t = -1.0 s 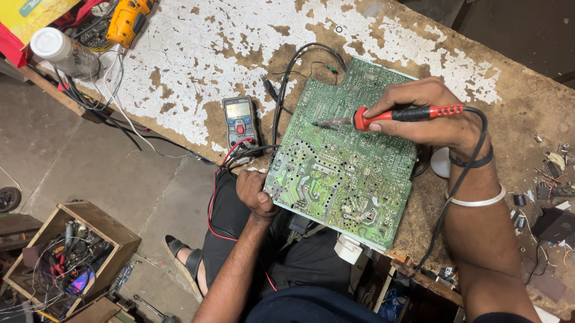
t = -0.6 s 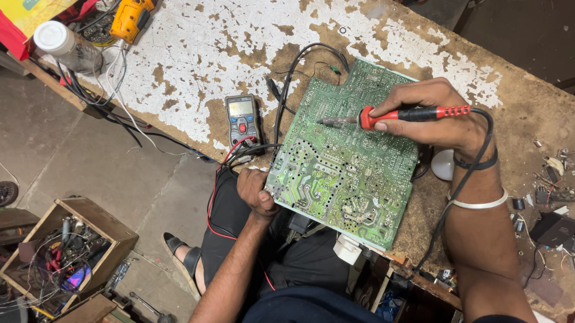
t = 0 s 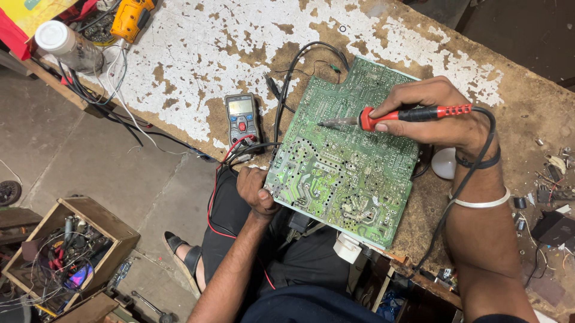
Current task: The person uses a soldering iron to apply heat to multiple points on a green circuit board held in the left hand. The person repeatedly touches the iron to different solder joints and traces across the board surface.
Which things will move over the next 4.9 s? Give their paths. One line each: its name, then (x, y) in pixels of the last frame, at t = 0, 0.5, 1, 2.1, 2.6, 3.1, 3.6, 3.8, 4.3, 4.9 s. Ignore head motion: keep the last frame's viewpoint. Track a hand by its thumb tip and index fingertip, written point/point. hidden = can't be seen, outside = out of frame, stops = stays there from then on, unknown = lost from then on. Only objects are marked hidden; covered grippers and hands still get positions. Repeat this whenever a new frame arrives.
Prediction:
red and black soldering iron: (395, 116) (398, 114) (539, 77) (524, 73) (409, 101) (404, 107) (406, 106) (407, 108) (420, 98) (415, 99)
right hand: (385, 132)/(379, 118) (391, 129)/(384, 116) (498, 81)/(508, 71) (499, 74)/(505, 68) (390, 108)/(392, 97) (385, 115)/(387, 101) (390, 113)/(389, 98) (390, 118)/(391, 102) (406, 115)/(401, 97) (400, 115)/(395, 95)

